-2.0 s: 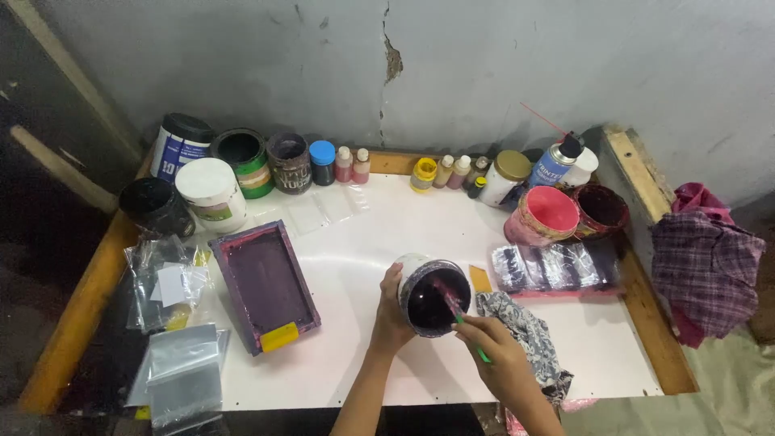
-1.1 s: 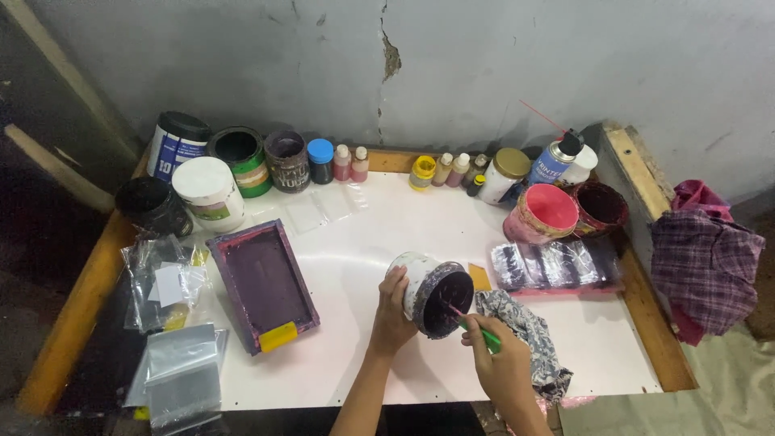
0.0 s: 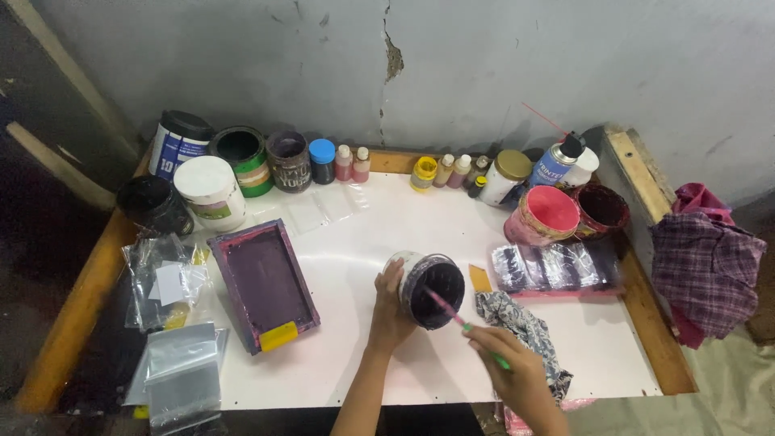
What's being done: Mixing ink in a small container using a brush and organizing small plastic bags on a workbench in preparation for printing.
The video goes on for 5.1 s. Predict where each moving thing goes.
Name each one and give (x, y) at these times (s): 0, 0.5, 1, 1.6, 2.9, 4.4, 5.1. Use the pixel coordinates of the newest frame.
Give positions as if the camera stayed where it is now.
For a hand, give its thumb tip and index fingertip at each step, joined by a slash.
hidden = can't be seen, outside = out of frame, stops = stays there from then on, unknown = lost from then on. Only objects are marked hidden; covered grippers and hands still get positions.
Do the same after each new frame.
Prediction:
green-handled spatula: (463, 322) (489, 318) (481, 321) (468, 327) (477, 336) (491, 314) (492, 329)
left hand: (424, 302)/(402, 272) (429, 304)/(412, 280) (430, 302)/(410, 279) (440, 315)/(413, 273) stops
right hand: (474, 353)/(466, 331) (498, 337)/(495, 319) (498, 332)/(495, 320) (481, 337)/(479, 325) (493, 349)/(488, 336) (501, 339)/(501, 318) (505, 352)/(503, 335)

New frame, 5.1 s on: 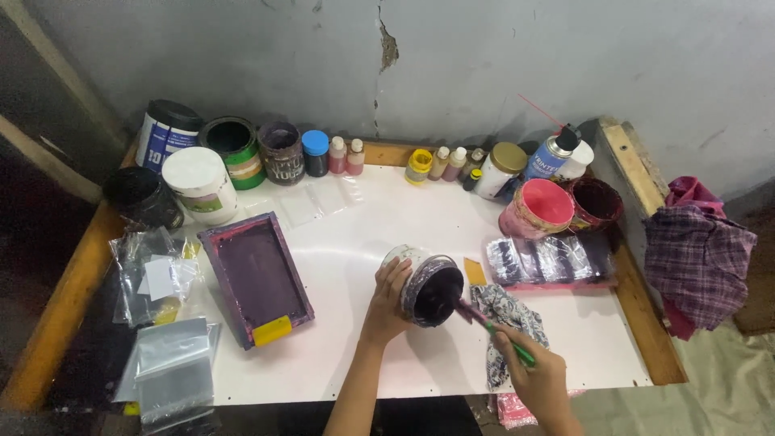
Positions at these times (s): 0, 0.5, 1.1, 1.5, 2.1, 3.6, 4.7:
white tub of dark purple ink: (425, 286) (423, 286) (426, 288) (426, 286) (426, 284) (416, 283) (405, 270)
green-handled spatula: (486, 322) (472, 327) (476, 301) (472, 307) (458, 319) (446, 317) (458, 300)
left hand: (430, 305)/(409, 271) (427, 303)/(404, 270) (428, 305)/(411, 275) (425, 298)/(410, 273) (431, 307)/(406, 272) (420, 299)/(395, 267) (422, 297)/(375, 253)
right hand: (498, 345)/(496, 328) (487, 352)/(482, 332) (483, 320)/(477, 300) (481, 321)/(478, 305) (467, 328)/(463, 317) (457, 323)/(452, 315) (489, 326)/(481, 312)

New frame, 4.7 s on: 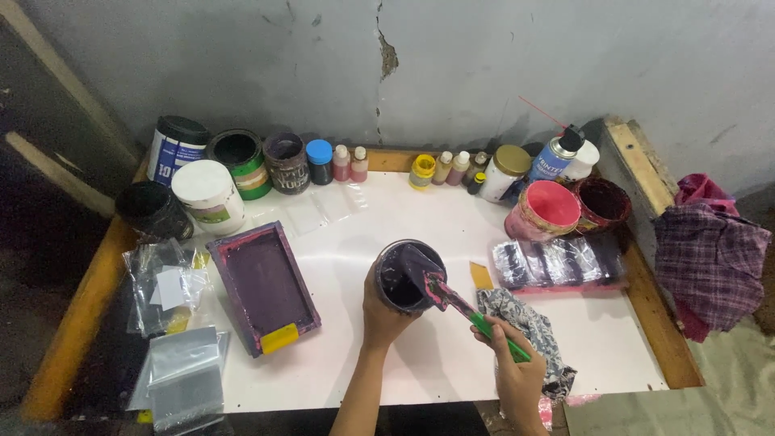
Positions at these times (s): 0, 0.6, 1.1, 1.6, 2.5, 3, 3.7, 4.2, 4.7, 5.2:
white tub of dark purple ink: (409, 276) (411, 277) (423, 285) (438, 303) (420, 259) (423, 263) (425, 268) (428, 268) (428, 272) (422, 266)
green-handled spatula: (463, 305) (465, 305) (467, 310) (460, 280) (449, 269) (425, 275) (439, 285) (442, 292) (448, 300) (445, 293)
left hand: (428, 302)/(379, 260) (427, 300)/(381, 260) (434, 313)/(389, 266) (442, 332)/(421, 276) (434, 285)/(388, 241) (428, 280)/(392, 243) (429, 284)/(396, 247) (430, 284)/(400, 246) (434, 292)/(402, 249) (429, 285)/(396, 244)
right hand: (494, 331)/(486, 317) (495, 338)/(490, 323) (484, 320)/(482, 306) (456, 269)/(455, 268) (454, 287)/(452, 267) (424, 288)/(422, 273) (448, 310)/(440, 292) (446, 313)/(444, 296) (454, 307)/(447, 298) (462, 295)/(456, 290)

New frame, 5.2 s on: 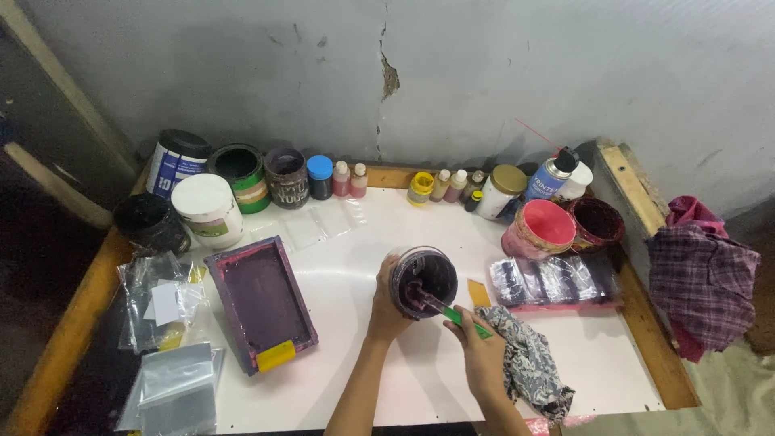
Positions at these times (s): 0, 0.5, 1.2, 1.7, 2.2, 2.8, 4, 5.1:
green-handled spatula: (446, 310) (444, 302) (458, 311) (460, 313) (459, 318) (459, 310) (463, 296) (449, 307)
left hand: (430, 302)/(397, 260) (428, 299)/(392, 259) (428, 298)/(385, 256) (427, 301)/(381, 258) (426, 302)/(383, 258) (429, 302)/(403, 265) (435, 318)/(404, 265) (428, 300)/(411, 271)
right hand: (463, 312)/(456, 307) (472, 320)/(463, 313) (487, 338)/(480, 323) (484, 339)/(478, 325) (477, 341)/(474, 324) (465, 332)/(463, 313) (468, 316)/(462, 297) (462, 321)/(451, 311)

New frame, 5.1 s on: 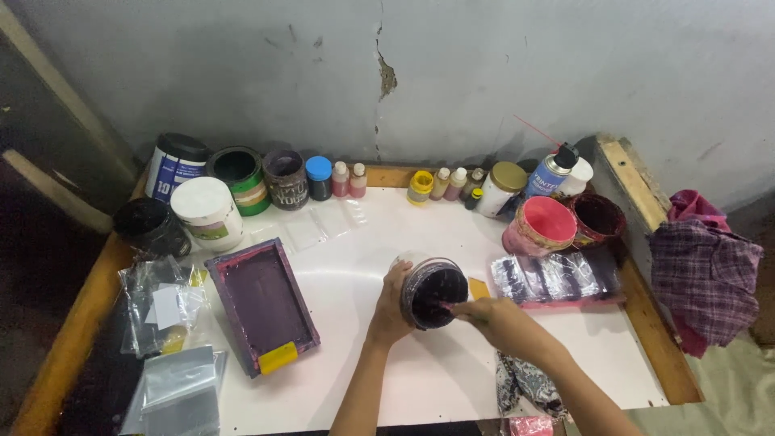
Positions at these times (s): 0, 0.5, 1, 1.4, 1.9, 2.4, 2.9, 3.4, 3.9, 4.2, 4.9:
white tub of dark purple ink: (432, 292) (427, 287) (422, 276) (419, 274) (419, 280) (413, 277) (406, 275) (407, 276) (407, 276) (408, 277) (423, 286)
green-handled spatula: (448, 306) (456, 309) (437, 307) (438, 312) (433, 315) (436, 308) (455, 304) (463, 303) (469, 304) (468, 309) (457, 306)
left hand: (428, 299)/(409, 270) (432, 302)/(400, 263) (431, 305)/(380, 258) (424, 302)/(380, 258) (428, 303)/(386, 258) (427, 299)/(381, 259) (426, 303)/(379, 258) (425, 303)/(379, 258) (423, 302)/(378, 258) (420, 300)/(375, 259) (424, 301)/(395, 264)
right hand: (462, 320)/(450, 310) (472, 312)/(462, 310) (460, 317)/(450, 309) (457, 320)/(448, 312) (457, 329)/(447, 321) (465, 330)/(456, 322) (489, 332)/(478, 320) (495, 339)/(488, 322) (499, 343)/(492, 327) (493, 348)/(488, 332) (463, 330)/(458, 311)

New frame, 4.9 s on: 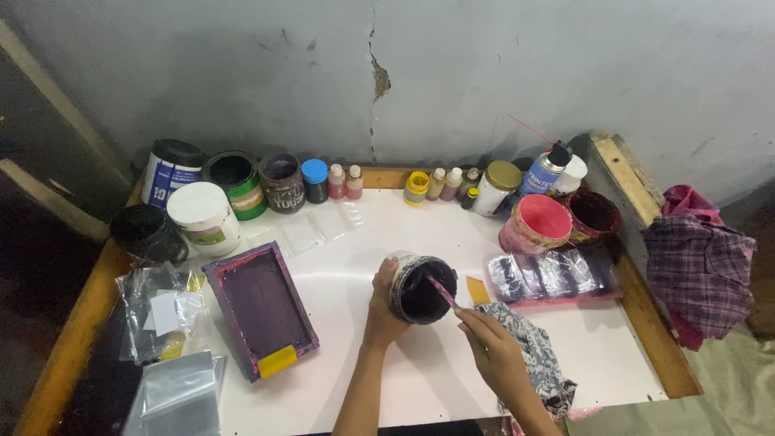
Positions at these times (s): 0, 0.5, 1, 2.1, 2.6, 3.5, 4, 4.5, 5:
white tub of dark purple ink: (421, 287) (426, 291) (428, 292) (431, 294) (419, 286) (407, 277) (394, 271) stops
green-handled spatula: (455, 306) (460, 304) (461, 307) (475, 306) (452, 313) (433, 306) (445, 299) (454, 291) (452, 285)
left hand: (423, 303)/(393, 266) (426, 307)/(399, 268) (428, 306)/(404, 271) (431, 308)/(419, 275) (423, 298)/(402, 270) (423, 293)/(374, 265) (418, 297)/(366, 263) stops
right hand: (462, 330)/(456, 311) (463, 324)/(458, 303) (466, 326)/(460, 309) (485, 309)/(475, 301) (473, 321)/(462, 315) (462, 323)/(453, 316) (481, 323)/(471, 312) (488, 323)/(481, 308) (487, 321)/(481, 305)

